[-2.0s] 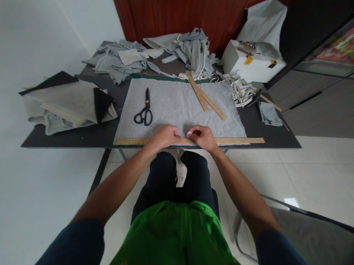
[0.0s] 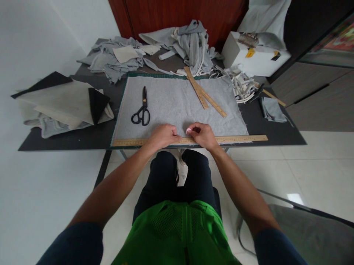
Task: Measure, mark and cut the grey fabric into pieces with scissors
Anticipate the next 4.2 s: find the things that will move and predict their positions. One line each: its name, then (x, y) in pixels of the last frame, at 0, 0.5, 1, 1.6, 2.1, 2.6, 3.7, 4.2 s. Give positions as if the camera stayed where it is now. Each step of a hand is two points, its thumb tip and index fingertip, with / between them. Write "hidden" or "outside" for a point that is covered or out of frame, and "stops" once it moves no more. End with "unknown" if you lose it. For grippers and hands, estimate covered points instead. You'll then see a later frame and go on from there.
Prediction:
pink tailor's chalk: (189, 131) (194, 123) (191, 122) (188, 124) stops
short wooden ruler: (212, 102) (212, 102) (212, 102) (212, 102) (212, 102) (212, 102) (202, 101) (204, 101)
left hand: (180, 138)/(175, 139) (179, 138)/(174, 140) (176, 139)/(174, 141) (172, 122)/(173, 126) (167, 112)/(168, 114) (165, 105)/(166, 106) (166, 106)/(166, 105) (164, 107)/(166, 108)
right hand: (187, 131)/(188, 132) (192, 122)/(193, 124) (189, 121)/(190, 122) (188, 115)/(187, 116) (185, 110)/(184, 112) (192, 102)/(190, 104) (194, 94)/(197, 91) (198, 94)/(198, 93)

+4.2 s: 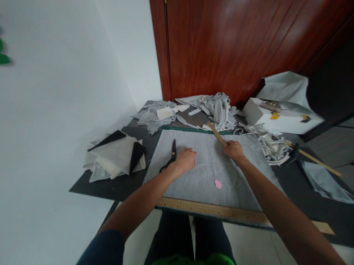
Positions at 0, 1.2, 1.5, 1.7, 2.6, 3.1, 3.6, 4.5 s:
short wide wooden ruler: (221, 140) (207, 162) (207, 166) (216, 168) stops
short wooden ruler: (233, 155) (234, 169) (230, 169) (237, 170) stops
grey fabric sheet: (209, 166) (209, 166) (209, 166) (209, 166) (214, 160) stops
bunch of thin fabric strips: (272, 146) (272, 146) (272, 146) (272, 146) (272, 146) (272, 146) (272, 142) (278, 139)
left hand: (193, 160)/(194, 160) (185, 153)/(187, 156) (184, 154)/(186, 156) (193, 151)/(194, 154) (228, 142)/(230, 137) (229, 149)/(232, 149) (233, 147)/(234, 146) (241, 143)/(240, 143)
right hand: (226, 148)/(226, 145) (228, 167)/(220, 167) (230, 164)/(223, 164) (235, 156)/(228, 155) (257, 143)/(255, 141) (250, 144)/(246, 140) (250, 142)/(248, 137) (278, 136)/(277, 131)

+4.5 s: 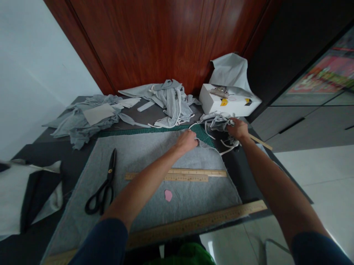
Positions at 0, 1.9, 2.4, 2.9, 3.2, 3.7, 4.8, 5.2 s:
long wooden ruler: (177, 229) (177, 229) (177, 229) (177, 229) (177, 229) (181, 232) (176, 219) (172, 164)
grey fabric sheet: (167, 169) (165, 171) (159, 175) stops
bunch of thin fabric strips: (230, 128) (235, 133) stops
left hand: (195, 141)/(195, 140) (191, 147)/(190, 145) (160, 150)/(161, 148) (147, 160)/(151, 156) (136, 174)/(139, 169) (130, 183)/(131, 179) (119, 173)/(126, 171) (112, 154)/(123, 148)
right hand: (228, 126)/(228, 121) (210, 141)/(206, 137) (185, 147)/(183, 140) (170, 170)/(167, 167) (156, 213)/(154, 214) (148, 248)/(148, 241) (150, 230)/(148, 236) (155, 165)/(151, 166)

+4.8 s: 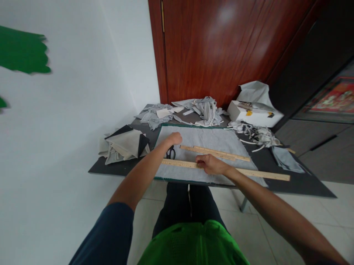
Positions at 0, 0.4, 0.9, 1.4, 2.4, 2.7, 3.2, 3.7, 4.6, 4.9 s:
long wooden ruler: (213, 168) (209, 141) (202, 131) (201, 132) (199, 129) stops
left hand: (179, 140)/(180, 142) (178, 128)/(182, 127) (175, 130)/(177, 130) stops
right hand: (200, 165)/(199, 168) (200, 139)/(197, 140) (193, 131)/(190, 132) (193, 132)/(192, 132) (198, 131)/(196, 131) (198, 131)/(196, 131) stops

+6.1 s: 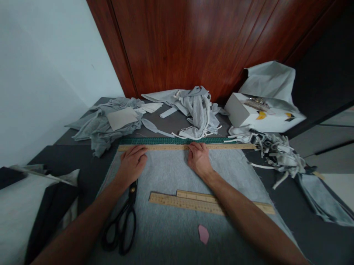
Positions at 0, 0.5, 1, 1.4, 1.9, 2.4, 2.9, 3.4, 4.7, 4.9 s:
pink tailor's chalk: (204, 234) (204, 234) (204, 234) (204, 234) (204, 234) (204, 234) (204, 234) (204, 234) (144, 139) (136, 139)
left hand: (143, 155)/(149, 151) (142, 154)/(148, 150) (143, 155)/(149, 150) (143, 157)/(149, 152) (142, 159)/(150, 153) (143, 159)/(151, 154) (145, 157)/(152, 154) (148, 157)/(152, 155) (152, 160)/(154, 153) (149, 159)/(151, 152)
right hand: (191, 152)/(186, 149) (190, 154)/(184, 149) (190, 155)/(184, 149) (190, 155)/(183, 150) (190, 156)/(183, 150) (192, 157)/(185, 150) (192, 157)/(188, 157) (204, 202)/(201, 208) (139, 140)/(143, 139) (132, 141)/(134, 138)

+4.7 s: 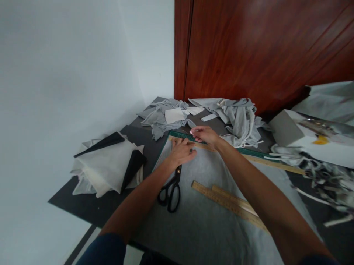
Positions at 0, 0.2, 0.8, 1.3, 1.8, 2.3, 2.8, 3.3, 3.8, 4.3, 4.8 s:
pink tailor's chalk: (192, 132) (184, 131) (175, 134) (172, 136) (177, 136) (180, 137) (174, 136) (185, 138) (199, 141) (199, 141) (204, 142)
left hand: (194, 151)/(195, 147) (191, 150)/(193, 145) (188, 150)/(190, 145) (187, 152)/(189, 144) (187, 153)/(188, 144) (186, 153)/(188, 144) (186, 153)/(188, 144) (186, 152)/(188, 144) (190, 149)/(189, 149) (196, 150)/(195, 147) (203, 153)/(202, 147)
right hand: (189, 133)/(190, 133) (181, 133)/(182, 130) (172, 131)/(174, 134) (173, 134)/(172, 134) (177, 135)/(176, 136) (180, 136)/(179, 136) (174, 135)/(174, 135) (185, 138)/(185, 138) (199, 141)/(198, 141) (201, 142)/(199, 142) (204, 142)/(204, 143)

